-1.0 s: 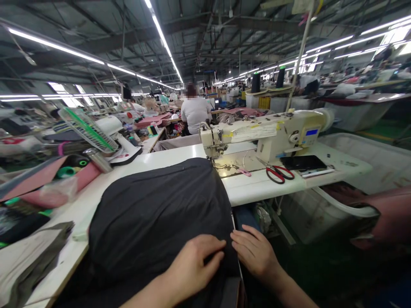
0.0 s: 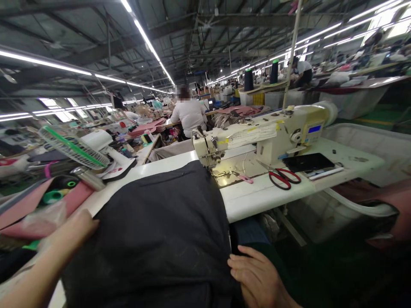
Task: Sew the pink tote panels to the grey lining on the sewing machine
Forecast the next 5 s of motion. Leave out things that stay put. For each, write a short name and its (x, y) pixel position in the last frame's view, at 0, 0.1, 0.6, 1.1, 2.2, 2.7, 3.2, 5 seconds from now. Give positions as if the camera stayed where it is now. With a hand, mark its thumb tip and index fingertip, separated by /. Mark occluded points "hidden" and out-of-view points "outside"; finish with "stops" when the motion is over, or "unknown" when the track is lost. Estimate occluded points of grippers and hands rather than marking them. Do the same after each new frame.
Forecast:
dark grey lined tote panel: (157, 240) (164, 236) (166, 235) (169, 230) (169, 224) (168, 225) (167, 219) (156, 216)
right hand: (243, 274)/(231, 279) (243, 271)/(232, 278) (244, 268)/(236, 272) (245, 261)/(238, 265) (245, 238)/(237, 240) (243, 231)/(236, 233) (246, 230)/(235, 234) (221, 228)/(209, 226)

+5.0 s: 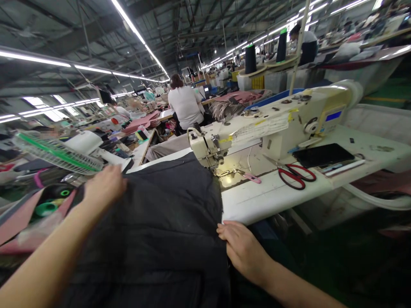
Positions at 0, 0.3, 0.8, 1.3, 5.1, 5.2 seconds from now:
dark grey lined tote panel: (154, 235) (152, 228) (151, 230) (152, 227) outside outside
left hand: (151, 175)/(148, 166) (214, 212)/(217, 196) (221, 212)/(224, 199) (220, 202)/(222, 191) outside outside
right hand: (230, 240)/(216, 240) (237, 238)/(224, 241) (239, 236)/(227, 240) (238, 220)/(228, 224) outside outside

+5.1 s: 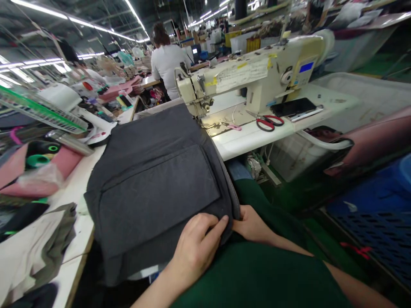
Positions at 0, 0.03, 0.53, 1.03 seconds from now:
left hand: (218, 231)/(228, 219) (220, 232)/(230, 219) (233, 235)/(237, 229) (228, 233)/(238, 221)
right hand: (218, 223)/(215, 224) (219, 225)/(216, 223) (226, 243)/(223, 235) unknown

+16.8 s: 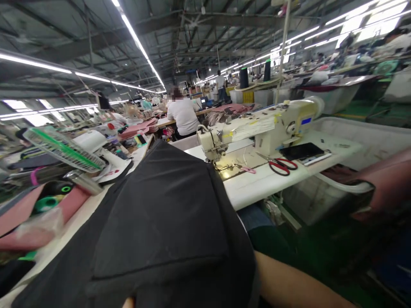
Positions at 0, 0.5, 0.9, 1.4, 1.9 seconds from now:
dark grey lined tote panel: hidden (166, 242) (177, 245) (183, 268) (183, 260)

